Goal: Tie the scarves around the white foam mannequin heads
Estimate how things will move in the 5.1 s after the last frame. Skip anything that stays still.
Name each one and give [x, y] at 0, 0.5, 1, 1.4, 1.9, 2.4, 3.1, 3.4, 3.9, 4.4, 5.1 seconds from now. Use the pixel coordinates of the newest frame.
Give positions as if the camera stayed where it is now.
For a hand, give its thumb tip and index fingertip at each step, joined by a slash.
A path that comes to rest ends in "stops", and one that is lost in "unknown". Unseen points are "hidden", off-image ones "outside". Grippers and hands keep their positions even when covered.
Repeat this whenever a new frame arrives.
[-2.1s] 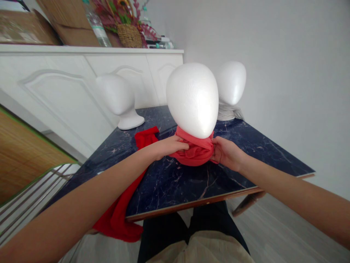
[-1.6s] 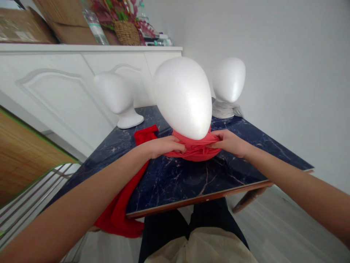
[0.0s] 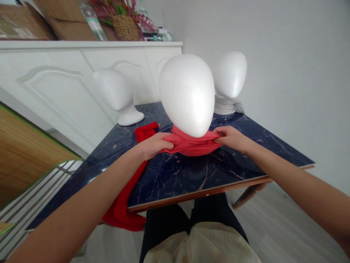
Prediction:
white foam mannequin head: [188, 98] [188, 98] [188, 98] [188, 98] [188, 98] [188, 98] [188, 98] [188, 98] [188, 98] [188, 98] [205, 79]
coral pink sheer scarf: [192, 144] [191, 144] [189, 144] [187, 144] [183, 146] [180, 147] [186, 153] [186, 153] [190, 164] [187, 163] [207, 148]
left hand: [173, 150]/[181, 143] [180, 146]/[180, 147] [172, 154]/[180, 144] [175, 149]/[178, 144] [164, 156]/[173, 147] [175, 158]/[178, 150] [195, 170]/[188, 152] [197, 178]/[198, 172] [211, 222]/[206, 200] [165, 154]/[144, 136] [213, 126]/[198, 108]
right hand: [213, 142]/[212, 140] [214, 141]/[213, 140] [215, 140]/[214, 139] [214, 140]/[214, 139] [214, 139]/[213, 138] [209, 141]/[211, 133] [184, 146]/[181, 154] [184, 149]/[183, 149] [183, 151]/[181, 148] [207, 153]/[205, 151] [212, 126]/[215, 109]

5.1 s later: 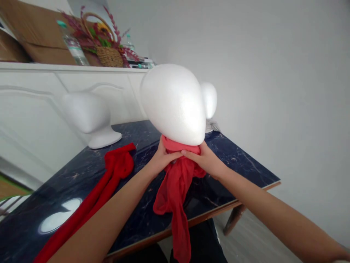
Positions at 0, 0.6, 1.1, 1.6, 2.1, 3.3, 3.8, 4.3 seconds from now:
white foam mannequin head: [175, 107] [220, 113] [222, 115] [229, 113] stops
coral pink sheer scarf: [179, 175] [217, 154] [217, 152] [200, 165] stops
white foam mannequin head: [89, 118] [89, 118] [89, 118] [89, 118] [88, 121] hidden [141, 125] [151, 132]
long bright red scarf: [96, 199] [96, 199] [96, 199] [96, 199] [112, 180] hidden hidden hidden
left hand: [185, 151]/[172, 132] [222, 138]/[212, 123] unknown
right hand: [182, 151]/[188, 132] [222, 135]/[224, 130] [221, 140]/[229, 129] [190, 149]/[189, 138] [121, 155]/[125, 145] unknown

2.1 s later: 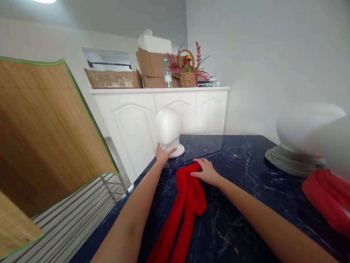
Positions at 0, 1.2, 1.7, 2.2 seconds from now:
white foam mannequin head: [169, 131] hidden [233, 153] [245, 165]

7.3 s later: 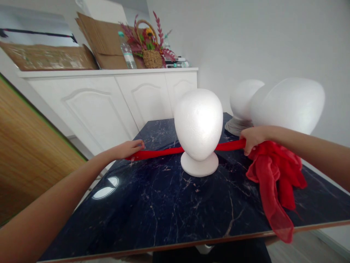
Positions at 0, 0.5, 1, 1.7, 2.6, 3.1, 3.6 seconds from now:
long bright red scarf: [224, 147] [224, 149] [195, 181] [200, 169] [203, 185] [210, 185] [212, 188]
right hand: [246, 152]/[246, 149] [230, 154]/[230, 155] [195, 168]/[192, 166] [220, 162]/[218, 163] [223, 159]/[225, 154] [230, 170]/[225, 161] [245, 202]/[238, 199]

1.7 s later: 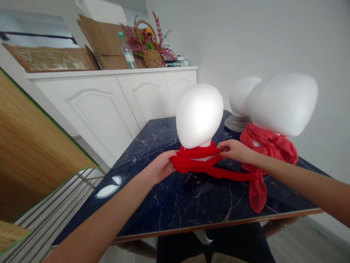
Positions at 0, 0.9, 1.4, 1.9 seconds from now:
long bright red scarf: [200, 162] [203, 175] [210, 177] [212, 180]
left hand: [182, 156]/[189, 155] [170, 232]/[192, 210] unknown
right hand: [219, 156]/[217, 156] [222, 153]/[224, 148] [228, 163]/[224, 154] [242, 189]/[236, 188]

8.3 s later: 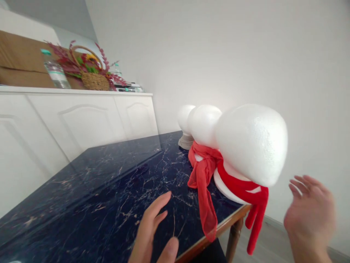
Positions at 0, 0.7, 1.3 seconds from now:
white foam mannequin head: [250, 150] [256, 132] [138, 118]
long bright red scarf: [249, 194] [253, 198] [168, 179]
left hand: [169, 233]/[163, 197] [282, 169]/[249, 133] [78, 131]/[101, 131]
right hand: [319, 193]/[315, 185] [330, 148]/[293, 142] [145, 121]/[148, 130]

